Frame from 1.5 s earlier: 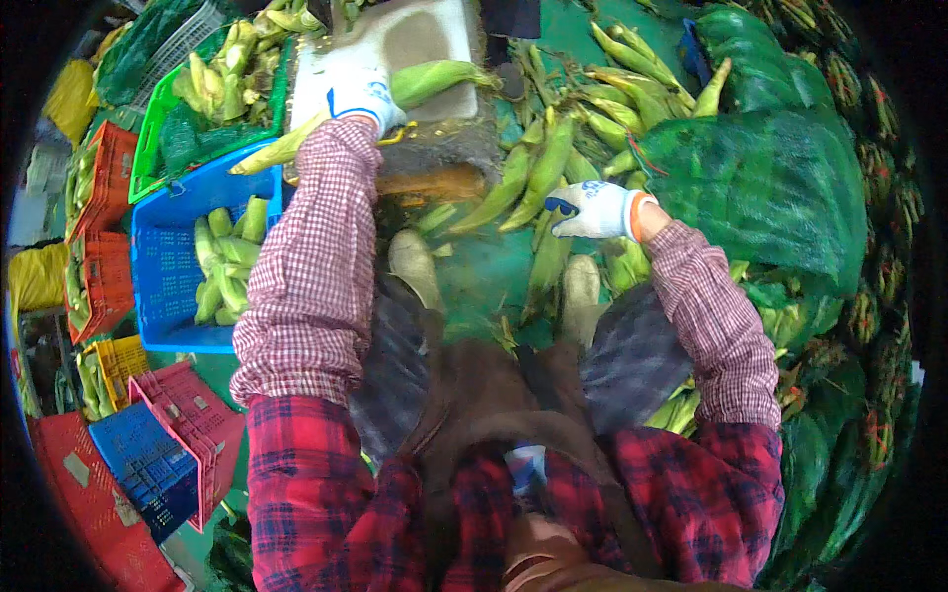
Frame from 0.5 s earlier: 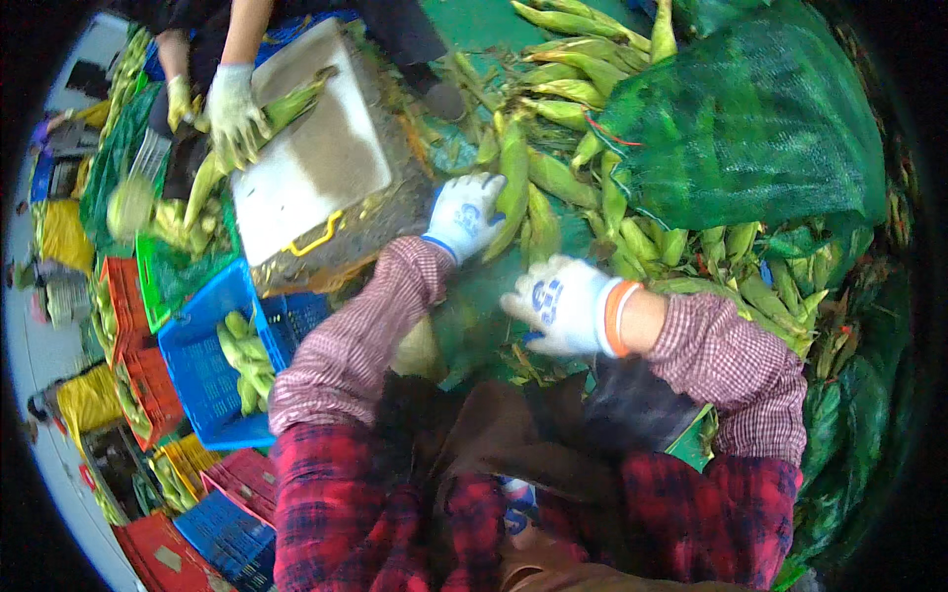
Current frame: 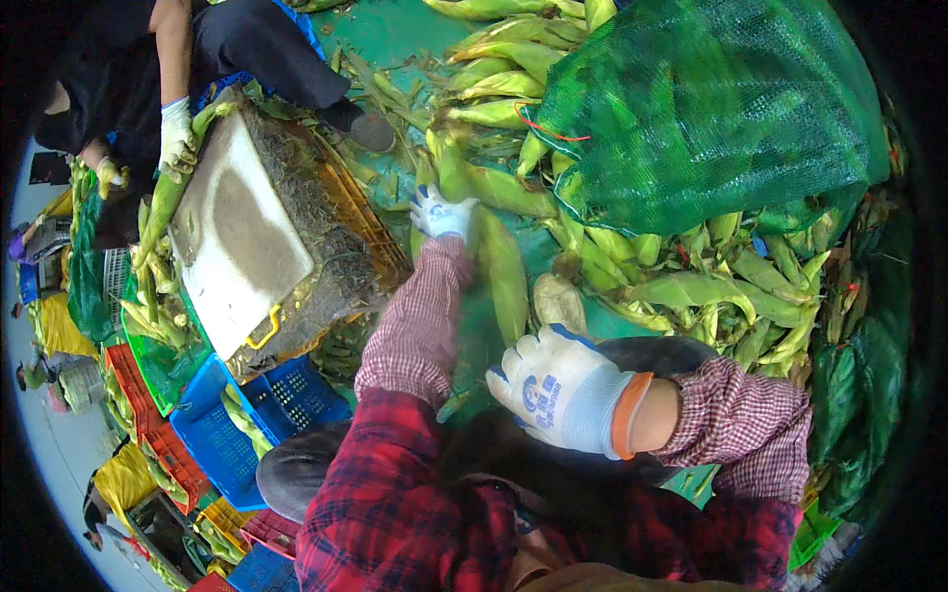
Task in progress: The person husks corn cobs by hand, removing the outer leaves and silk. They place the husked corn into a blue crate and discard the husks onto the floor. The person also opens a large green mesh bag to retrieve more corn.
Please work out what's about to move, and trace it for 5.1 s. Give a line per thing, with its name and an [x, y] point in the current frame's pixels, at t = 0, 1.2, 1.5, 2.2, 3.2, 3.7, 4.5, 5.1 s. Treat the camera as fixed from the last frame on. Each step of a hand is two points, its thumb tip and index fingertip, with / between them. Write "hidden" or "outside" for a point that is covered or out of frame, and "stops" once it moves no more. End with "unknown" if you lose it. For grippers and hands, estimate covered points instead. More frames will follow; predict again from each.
green unhusked corn ear: [450, 175] [211, 240] hidden hidden [175, 154] [175, 154] hidden hidden
short trimmed corn cob: hidden hidden [382, 551] [409, 496] hidden hidden hidden hidden
green unhusked corn ear: [406, 287] [406, 287] [406, 287] [406, 287] [406, 287] [432, 196] [265, 238] [191, 255]
left hand: [474, 201]/[430, 185] [198, 317]/[146, 305] [322, 475]/[299, 472] [429, 494]/[409, 492] [407, 327]/[388, 272] [455, 234]/[405, 221] [273, 290]/[232, 244] [530, 290]/[491, 267]
right hand: [529, 416]/[511, 379] [462, 369]/[445, 319] [485, 350]/[472, 301] [490, 315]/[481, 276] [530, 334]/[524, 280] [565, 377]/[561, 338] [566, 377]/[563, 342] [559, 389]/[557, 353]

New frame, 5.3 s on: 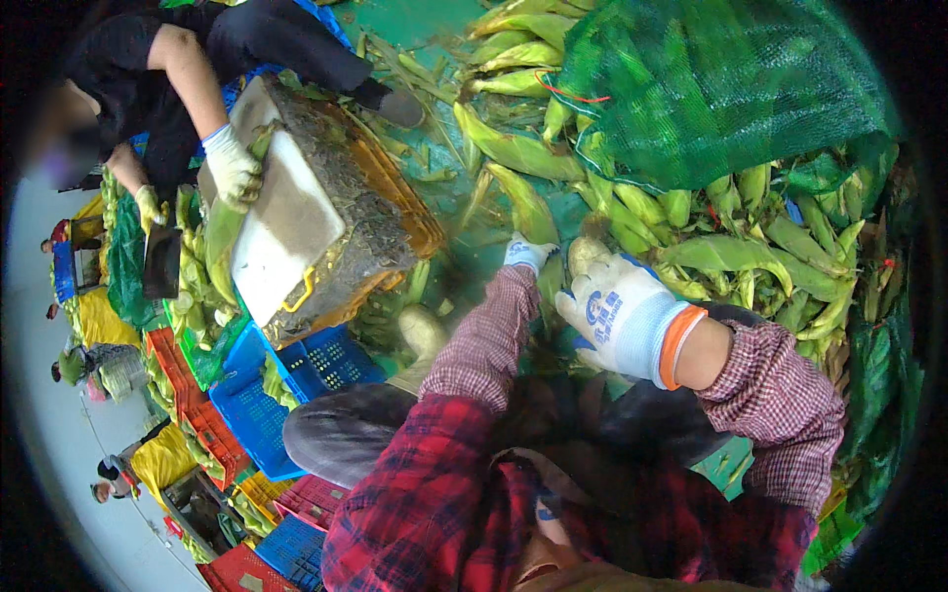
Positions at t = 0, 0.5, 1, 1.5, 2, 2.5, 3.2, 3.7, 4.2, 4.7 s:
long green corn ear: [533, 222] [454, 219] [282, 236] [267, 227] [242, 206] [216, 161] stops
pale green corn ear: hidden hidden hidden hidden [630, 241] [624, 221] [465, 210] [293, 290] [272, 253] [230, 161]
left hand: [556, 248]/[522, 234] [488, 261]/[467, 219] [252, 249]/[264, 230] [237, 245]/[256, 225] [240, 220]/[250, 203] [601, 185]/[598, 186] [460, 285]/[487, 282] [315, 285]/[332, 269] [288, 238]/[304, 229] [484, 141]/[495, 138]
right hand: [584, 348]/[577, 305] [589, 323]/[589, 288] [547, 322]/[547, 283] [543, 336]/[537, 296] [549, 365]/[546, 344] [557, 325]/[554, 313] [568, 343]/[566, 309] [566, 319]/[570, 283] [569, 345]/[569, 311] [576, 366]/[569, 347]

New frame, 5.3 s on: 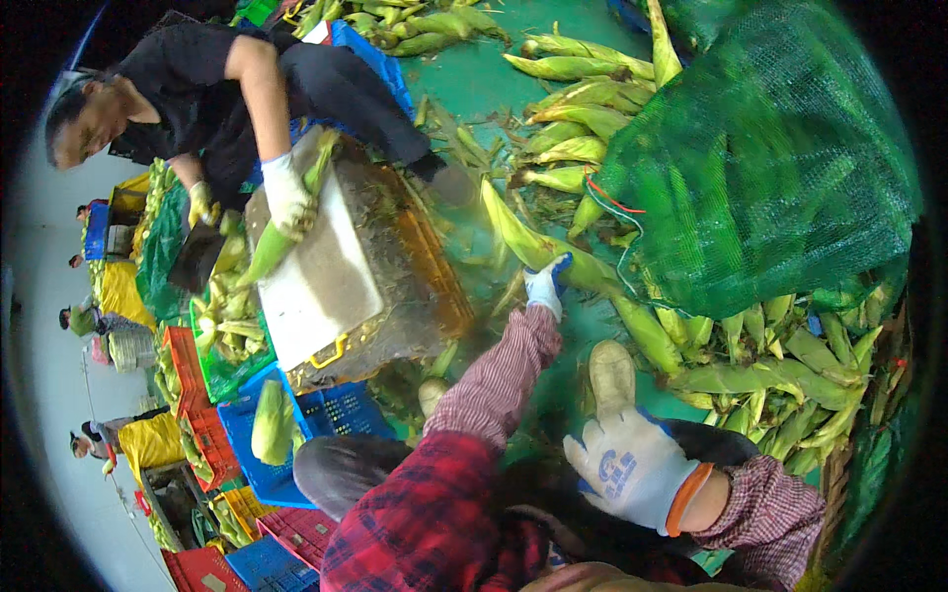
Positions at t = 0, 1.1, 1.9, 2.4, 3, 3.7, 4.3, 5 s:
yellow-tipped green corn ear: [555, 255] [272, 342] [293, 281] [276, 347] [198, 274] stops
curved green corn ear: [730, 379] [730, 379] [730, 379] [709, 348] [753, 356] [365, 350] [324, 291] [263, 321]
left hand: [565, 256]/[548, 254] [256, 331]/[270, 310] [259, 286]/[279, 275] [295, 301]/[314, 295] [377, 340]/[353, 304] [415, 403]/[393, 358] [325, 347]/[289, 305] [326, 324]/[279, 288]
right hand: [586, 488]/[581, 443] [540, 431]/[539, 376] [749, 421]/[743, 413] [719, 345]/[727, 348] [743, 355]/[732, 339] [447, 407]/[427, 363] [705, 317]/[740, 302] [657, 395]/[663, 380]

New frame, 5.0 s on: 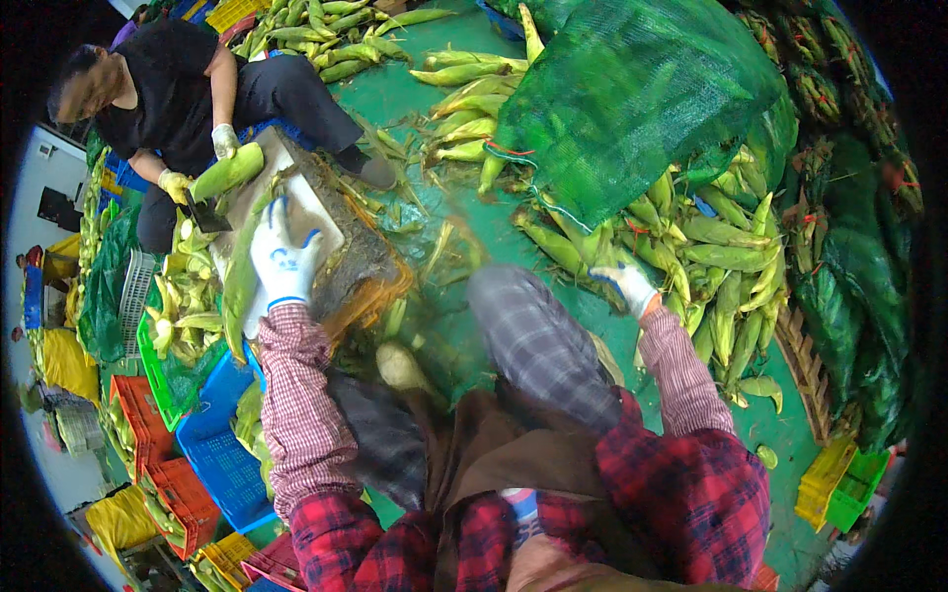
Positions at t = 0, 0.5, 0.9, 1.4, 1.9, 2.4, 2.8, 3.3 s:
yellow-tipped green corn ear: [601, 271] [400, 243] [314, 246] [306, 257] [291, 274] stops
left hand: [315, 234]/[281, 198] [418, 272]/[438, 218] [329, 269]/[295, 227] [322, 276]/[289, 249] [318, 281]/[283, 258] [330, 272]/[294, 249] stops
right hand: [595, 275]/[597, 271] [478, 298]/[483, 248] [577, 242]/[596, 228] [581, 238]/[609, 231] [610, 308]/[629, 291] [590, 331]/[609, 305] [583, 335]/[603, 314] [579, 334]/[602, 316]

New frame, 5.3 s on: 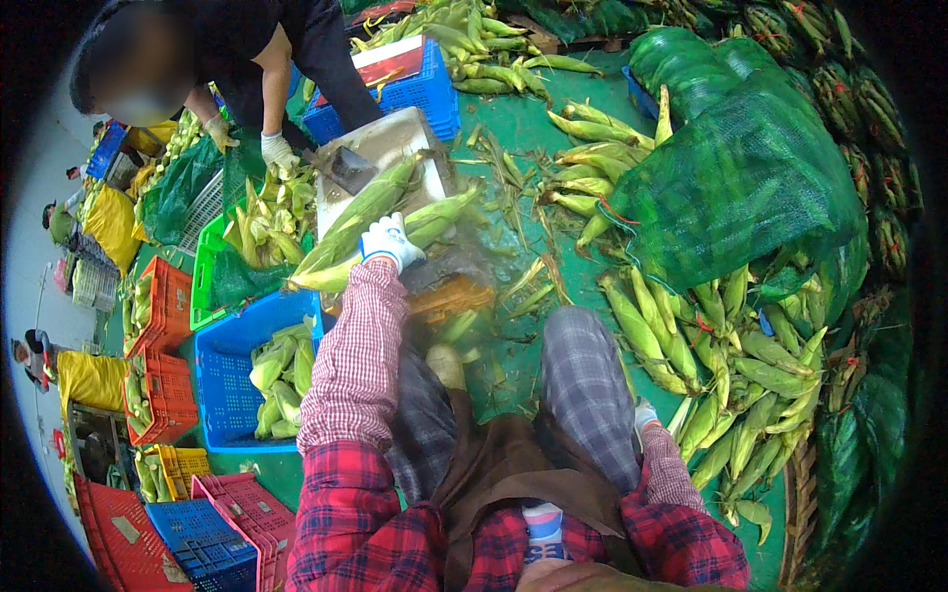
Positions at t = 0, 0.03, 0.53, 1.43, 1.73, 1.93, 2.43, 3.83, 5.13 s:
yellow-tipped green corn ear: hidden hidden [392, 239] [392, 241] [389, 240] [366, 247] [381, 226] [333, 214] [333, 214]
long pointed corn ear: hidden hidden hidden hidden hidden hidden [615, 268] [380, 213] [402, 216]
large green mesh bag: [733, 185] [733, 185] [733, 185] [733, 185] [733, 185] [733, 185] [733, 185] [733, 185] [783, 199]
right hand: [617, 408]/[643, 397] [617, 408]/[643, 397] [617, 406]/[639, 392] [626, 406]/[639, 396] [640, 398]/[648, 392] [621, 398]/[641, 383] [646, 326]/[667, 296] [763, 279]/[760, 272] [790, 312]/[808, 300]

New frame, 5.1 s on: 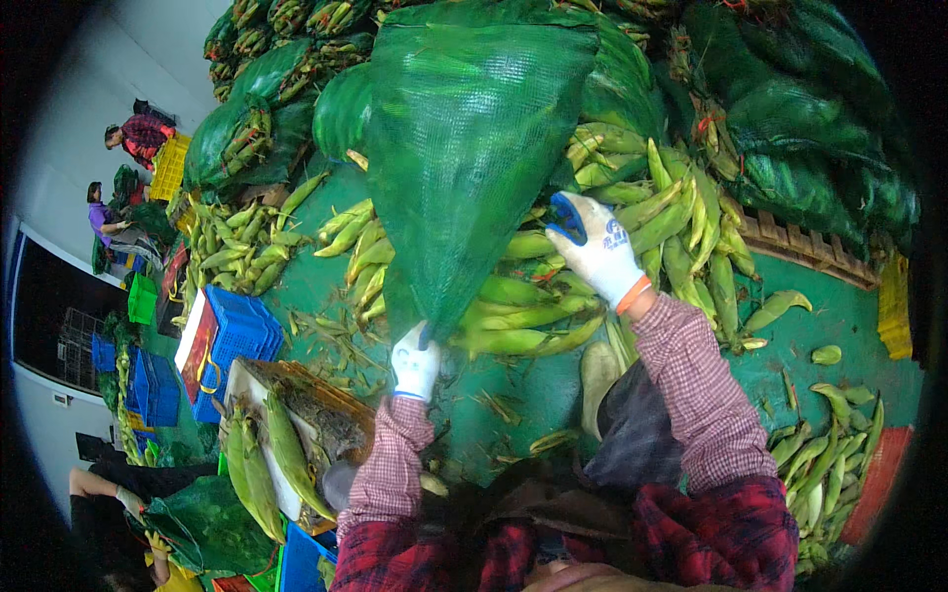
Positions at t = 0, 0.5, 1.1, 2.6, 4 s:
large green mesh bag: [471, 141] [474, 178] [467, 176] outside hidden
left hand: [425, 337]/[427, 320] [441, 362]/[444, 351] [470, 391]/[466, 363] outside/[417, 22] [182, 7]/[171, 33]
right hand: [552, 233]/[563, 195] [572, 117]/[599, 91] [584, 88]/[607, 84] [598, 53]/[593, 48] unknown

